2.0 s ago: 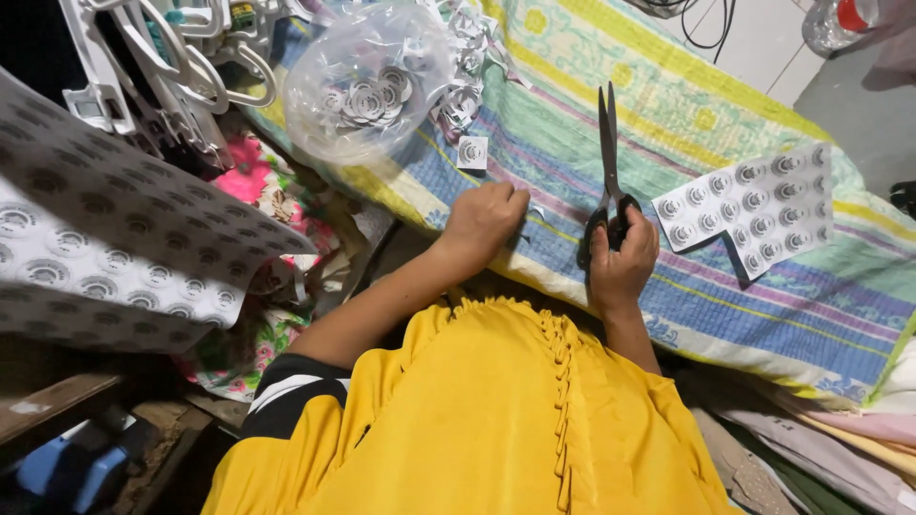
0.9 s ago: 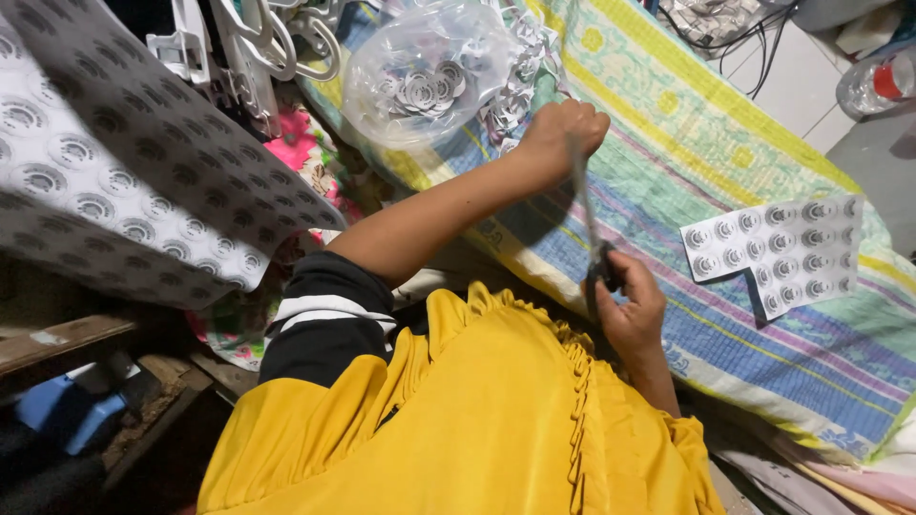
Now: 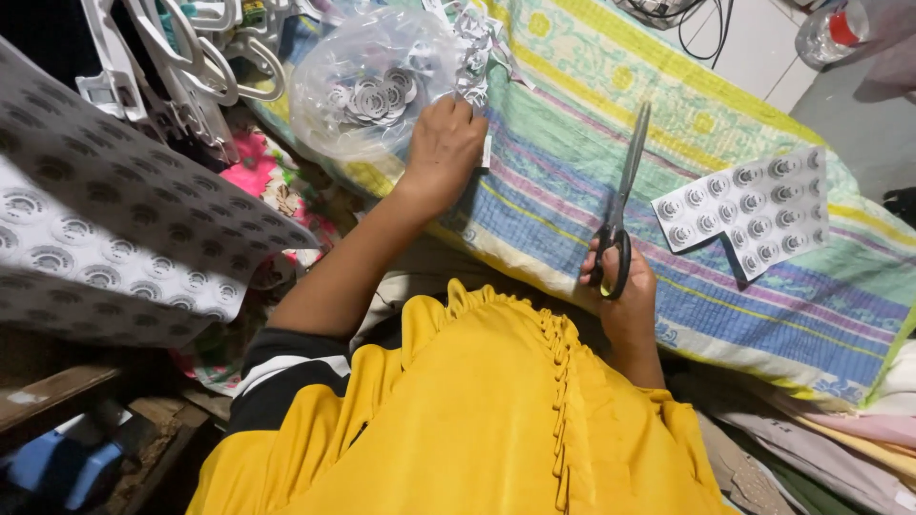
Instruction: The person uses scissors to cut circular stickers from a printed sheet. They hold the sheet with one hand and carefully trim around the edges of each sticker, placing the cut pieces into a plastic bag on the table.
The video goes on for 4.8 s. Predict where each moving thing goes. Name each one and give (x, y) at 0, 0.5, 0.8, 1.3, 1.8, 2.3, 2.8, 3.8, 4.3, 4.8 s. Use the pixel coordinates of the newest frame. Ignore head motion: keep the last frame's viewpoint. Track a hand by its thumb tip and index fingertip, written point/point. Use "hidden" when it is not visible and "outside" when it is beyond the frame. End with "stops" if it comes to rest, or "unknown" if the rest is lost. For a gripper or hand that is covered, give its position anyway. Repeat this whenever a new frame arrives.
black-handled scissors: (618, 212) (609, 238) (607, 257) (598, 270) (593, 283) (606, 278) (609, 227) (620, 118) stops
small white sticker with round logo: (485, 152) (511, 169) (527, 180) (588, 215) (592, 232) (609, 234) (612, 171) (613, 59) (610, 59) (606, 59)
left hand: (451, 135)/(464, 143) (500, 159)/(488, 156) (529, 180)/(516, 174) (587, 213)/(585, 204) (602, 235)/(595, 228) (619, 238)/(612, 231) (614, 176)/(610, 175) (620, 59)/(614, 70) (616, 58)/(612, 68) (612, 60)/(605, 70)
right hand: (608, 247)/(592, 244) (614, 275)/(574, 263) (602, 314)/(569, 269) (597, 344)/(558, 290) (590, 366)/(553, 297) (602, 349)/(566, 288) (598, 287)/(573, 251) (630, 180)/(592, 156) (630, 175)/(592, 158) (627, 171)/(592, 158)

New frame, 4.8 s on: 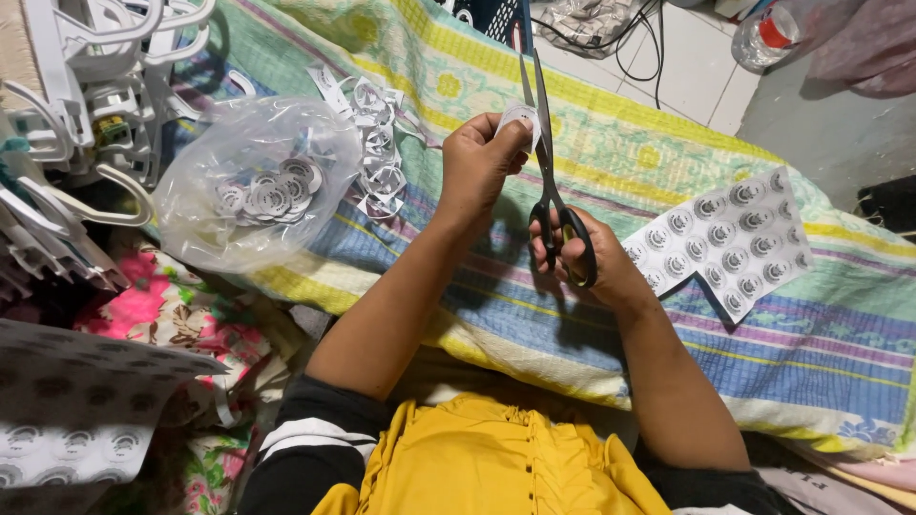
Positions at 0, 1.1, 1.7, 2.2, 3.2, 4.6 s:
black-handled scissors: (550, 185) (550, 188) (551, 189) (552, 192) (520, 260) (598, 313)
small white sticker with round logo: (520, 126) (515, 122) (509, 119) (506, 118) (507, 130) (502, 224)
left hand: (528, 125)/(525, 135) (519, 125)/(520, 133) (515, 124)/(515, 134) (516, 119)/(516, 126) (504, 143)/(495, 146) (495, 245)/(482, 241)
right hand: (570, 244)/(534, 225) (577, 243)/(539, 232) (575, 243)/(542, 235) (570, 243)/(542, 236) (526, 307)/(531, 296) (604, 345)/(570, 348)

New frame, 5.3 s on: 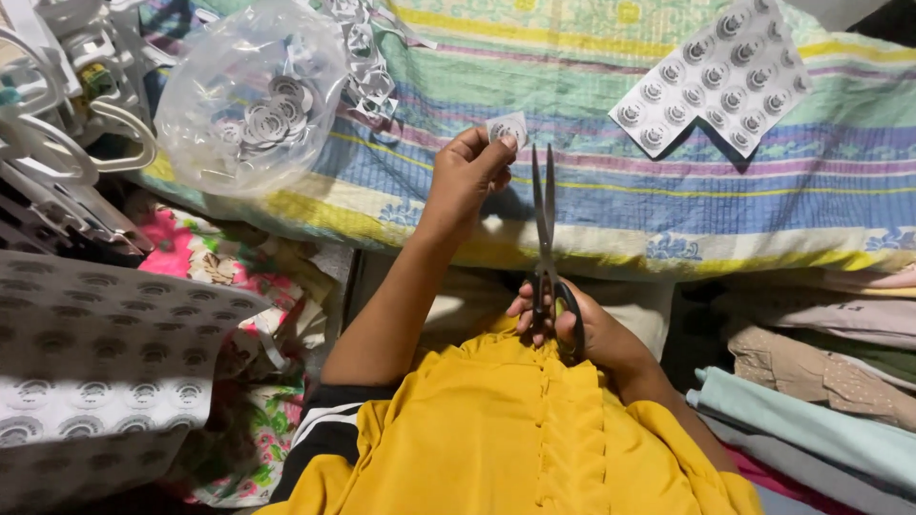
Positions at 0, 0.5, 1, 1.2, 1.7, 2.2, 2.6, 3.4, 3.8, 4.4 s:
black-handled scissors: (545, 257) (545, 248) (551, 227) (553, 214) (546, 218) (550, 224) (553, 230) (544, 235) (548, 240) (555, 247)
small white sticker with round logo: (507, 132) (522, 164) (529, 166) (530, 154) (520, 158) (523, 163) (523, 168) (521, 165) (521, 169) (523, 173)
left hand: (511, 142)/(505, 150) (529, 176)/(517, 190) (540, 180)/(531, 189) (535, 165)/(528, 174) (526, 169)/(521, 174) (529, 173)/(522, 177) (529, 178)/(522, 182) (533, 172)/(522, 180) (531, 177)/(515, 185) (536, 184)/(516, 194)
right hand: (569, 322)/(525, 290) (574, 307)/(524, 280) (572, 286)/(533, 262) (577, 267)/(530, 253) (569, 266)/(530, 259) (569, 275)/(539, 264) (574, 280)/(545, 272) (547, 286)/(531, 272) (555, 296)/(537, 281) (568, 303)/(546, 288)

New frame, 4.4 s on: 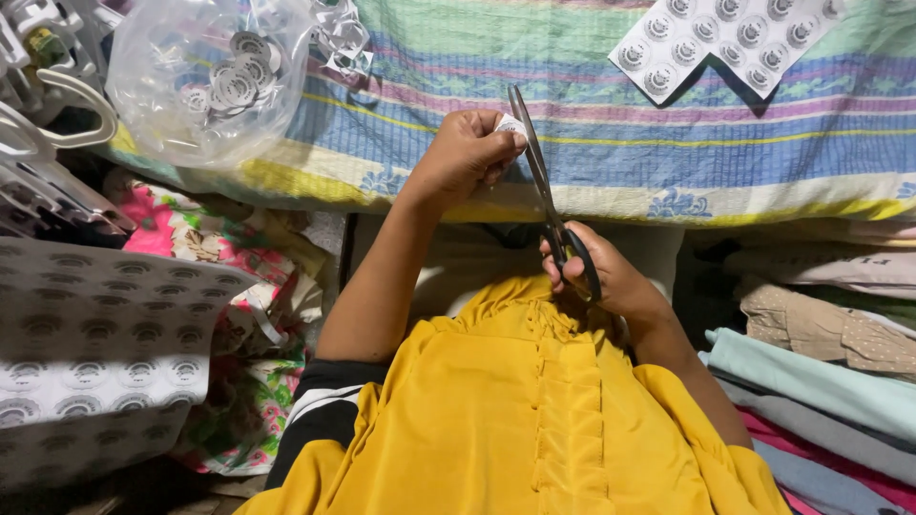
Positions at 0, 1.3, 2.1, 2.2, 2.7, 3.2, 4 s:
left hand: (525, 140)/(504, 153) (528, 122)/(515, 133) (530, 137)/(517, 144) (528, 140)/(519, 145) (527, 143)/(518, 148) (527, 149)/(513, 151) (529, 135)/(517, 141)
right hand: (563, 268)/(543, 253) (532, 260)/(524, 245) (555, 263)/(527, 243) (554, 259)/(527, 242) (556, 252)/(532, 239) (559, 263)/(541, 249) (535, 262)/(525, 242)

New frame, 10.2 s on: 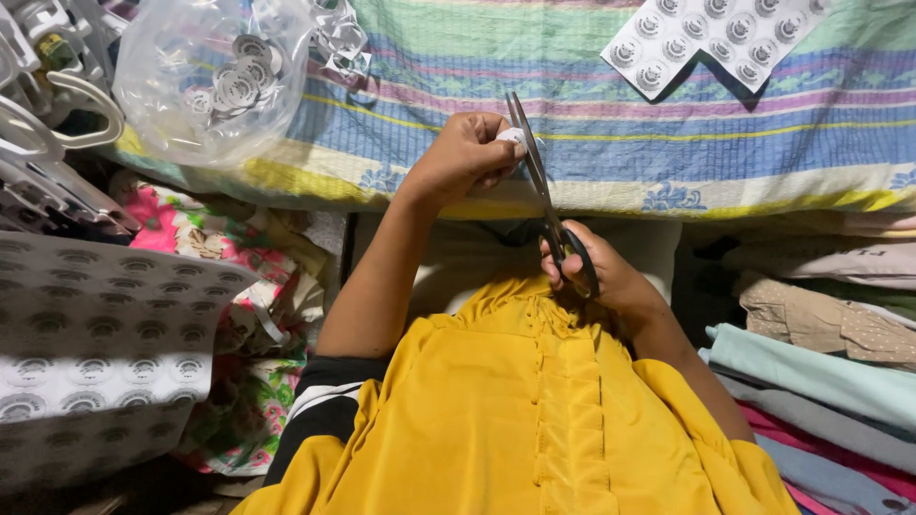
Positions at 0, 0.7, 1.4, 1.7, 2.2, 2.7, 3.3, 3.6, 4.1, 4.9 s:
black-handled scissors: (550, 210) (548, 208) (542, 203) (546, 207) (546, 208) (555, 213) (549, 210) (544, 205) (546, 205) (590, 38)
left hand: (524, 154)/(507, 157) (526, 133)/(519, 138) (526, 144)/(517, 147) (524, 145)/(513, 148) (524, 146)/(511, 150) (524, 151)/(509, 155) (525, 138)/(516, 140) (526, 141)/(517, 144) (524, 140)/(515, 143) (518, 130)/(523, 105)
right hand: (565, 264)/(544, 253) (552, 263)/(540, 246) (559, 261)/(530, 246) (559, 262)/(536, 247) (557, 262)/(541, 250) (570, 266)/(551, 253) (558, 265)/(541, 250) (555, 258)/(536, 247) (556, 254)/(543, 244) (598, 87)/(619, 49)

